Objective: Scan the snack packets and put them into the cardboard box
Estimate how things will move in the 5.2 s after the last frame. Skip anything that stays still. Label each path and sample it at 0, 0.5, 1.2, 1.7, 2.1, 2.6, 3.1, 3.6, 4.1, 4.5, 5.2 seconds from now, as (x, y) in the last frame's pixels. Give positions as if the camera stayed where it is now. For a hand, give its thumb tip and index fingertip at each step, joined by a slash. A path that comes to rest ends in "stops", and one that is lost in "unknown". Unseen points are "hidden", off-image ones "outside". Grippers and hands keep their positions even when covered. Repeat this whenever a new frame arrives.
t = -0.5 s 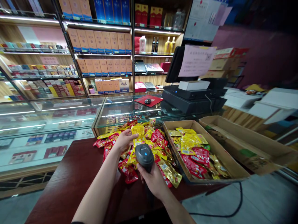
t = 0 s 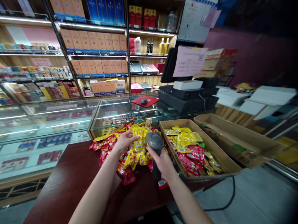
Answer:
gray handheld barcode scanner: (155, 147) (197, 140) (171, 143) (143, 145) (143, 138) (145, 141) (144, 140) (149, 136) (145, 148) (138, 156) (139, 158)
yellow snack packet: (139, 138) (179, 136) (193, 148) stops
flat gold snack packet: hidden hidden hidden (132, 135) (131, 141) (135, 143) (136, 144) (136, 136) (133, 141) (137, 136) (139, 137)
left hand: (140, 137)/(137, 134) (182, 132)/(175, 126) (138, 133)/(136, 130) (129, 138)/(128, 136) (133, 144)/(137, 143) (135, 143)/(132, 138) (136, 140)/(135, 139) (132, 134)/(133, 135) (132, 140)/(131, 138) (133, 136)/(131, 134) (132, 135)/(134, 134)
right hand: (149, 148)/(149, 142) (192, 134)/(189, 132) (165, 140)/(163, 136) (137, 143)/(138, 141) (139, 133)/(137, 133) (141, 138)/(139, 137) (141, 138)/(139, 137) (145, 134)/(143, 132) (140, 149)/(142, 144) (132, 162)/(132, 159) (133, 165)/(133, 163)

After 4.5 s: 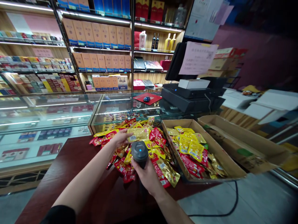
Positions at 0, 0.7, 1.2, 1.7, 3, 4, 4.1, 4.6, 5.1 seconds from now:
gray handheld barcode scanner: (140, 155) (141, 157) (140, 157) (170, 145) (156, 139) (152, 136) (152, 138) (151, 146) (153, 154)
flat gold snack packet: (138, 134) (141, 135) (140, 135) (150, 138) (206, 168) stops
yellow snack packet: hidden hidden hidden hidden (139, 129) (133, 134) (137, 140) (140, 148) (134, 136)
left hand: (134, 134)/(133, 131) (134, 132)/(136, 132) (133, 133)/(135, 132) (145, 134)/(148, 134) (137, 132)/(138, 129) (136, 137)/(137, 134) (138, 143)/(139, 139) (140, 149)/(136, 149) (134, 139)/(130, 137)
right hand: (133, 161)/(133, 157) (134, 164)/(134, 161) (133, 164)/(132, 164) (166, 141)/(166, 135) (151, 135)/(150, 132) (148, 133)/(146, 130) (148, 137)/(145, 133) (147, 144)/(144, 140) (146, 157)/(145, 153)

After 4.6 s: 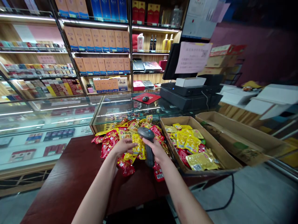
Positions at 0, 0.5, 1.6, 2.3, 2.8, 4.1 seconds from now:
gray handheld barcode scanner: (148, 141) (149, 147) (140, 159) (170, 134) (197, 127) (142, 147)
yellow snack packet: (138, 144) (132, 133) (134, 134) (155, 131) (181, 134) (181, 134)
left hand: (138, 144)/(134, 145) (132, 135)/(129, 134) (134, 135)/(131, 134) (155, 129)/(154, 129) (181, 123)/(177, 124) (134, 158)/(131, 148)
right hand: (143, 139)/(141, 136) (142, 150)/(142, 147) (133, 164)/(135, 169) (164, 132)/(164, 130) (191, 124)/(192, 125) (137, 149)/(138, 147)

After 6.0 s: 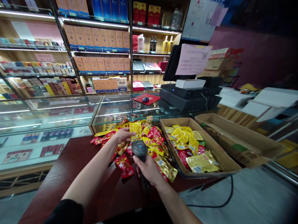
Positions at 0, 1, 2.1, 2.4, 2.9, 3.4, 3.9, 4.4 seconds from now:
gray handheld barcode scanner: (140, 154) (158, 138) (174, 136) (146, 139) (146, 140) (142, 141) (142, 141) (145, 145)
yellow snack packet: (136, 131) (145, 133) (203, 148) stops
small crinkled gold snack packet: hidden hidden hidden (135, 142) (135, 141) (129, 144) (133, 146) (133, 130)
left hand: (138, 134)/(136, 131) (146, 135)/(145, 134) (152, 133)/(151, 131) (131, 136)/(131, 134) (135, 141)/(134, 137) (129, 143)/(129, 140) (133, 144)/(132, 143) (134, 132)/(132, 130)
right hand: (135, 157)/(136, 159) (152, 135)/(153, 134) (168, 134)/(167, 132) (141, 137)/(141, 136) (141, 137)/(141, 137) (137, 141)/(136, 139) (137, 142)/(137, 140) (139, 148)/(140, 148)

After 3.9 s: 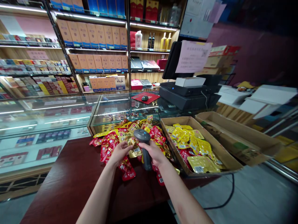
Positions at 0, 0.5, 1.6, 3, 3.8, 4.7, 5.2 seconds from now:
gray handheld barcode scanner: (144, 142) (148, 147) (146, 151) (248, 156) (139, 140) (153, 142) (156, 142)
small crinkled gold snack packet: (134, 147) (134, 131) (136, 131) hidden (216, 158) stops
flat gold snack packet: (125, 134) (125, 134) (125, 134) (125, 134) (126, 136) (140, 145) (139, 140)
left hand: (134, 146)/(133, 144) (135, 133)/(133, 131) (137, 131)/(135, 129) (208, 142)/(203, 139) (123, 135)/(122, 131) (138, 143)/(137, 143) (138, 140)/(139, 138)
right hand: (139, 144)/(138, 141) (141, 150)/(142, 149) (140, 155)/(142, 161) (237, 150)/(232, 146) (134, 139)/(134, 139) (147, 143)/(146, 140) (151, 142)/(150, 140)

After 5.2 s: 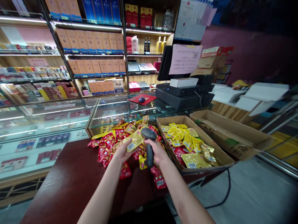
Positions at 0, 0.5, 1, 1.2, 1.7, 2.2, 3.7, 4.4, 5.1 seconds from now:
gray handheld barcode scanner: (149, 141) (149, 142) (143, 155) (141, 155) (140, 157) (140, 156) (163, 137) (145, 142) (143, 148)
flat gold snack packet: (135, 140) (135, 141) (135, 137) (134, 138) (135, 138) (135, 139) (198, 164) stops
left hand: (133, 139)/(134, 138) (129, 138)/(131, 137) (132, 134)/(132, 132) (131, 135)/(132, 133) (131, 136)/(132, 134) (130, 136)/(131, 134) (132, 128)/(130, 127) (128, 163)/(133, 143) (128, 153)/(136, 145)
right hand: (145, 141)/(144, 139) (145, 143)/(144, 140) (136, 160)/(137, 165) (135, 160)/(136, 166) (134, 161)/(136, 167) (135, 160)/(135, 165) (158, 135)/(158, 133) (140, 139)/(140, 138) (138, 149)/(137, 146)

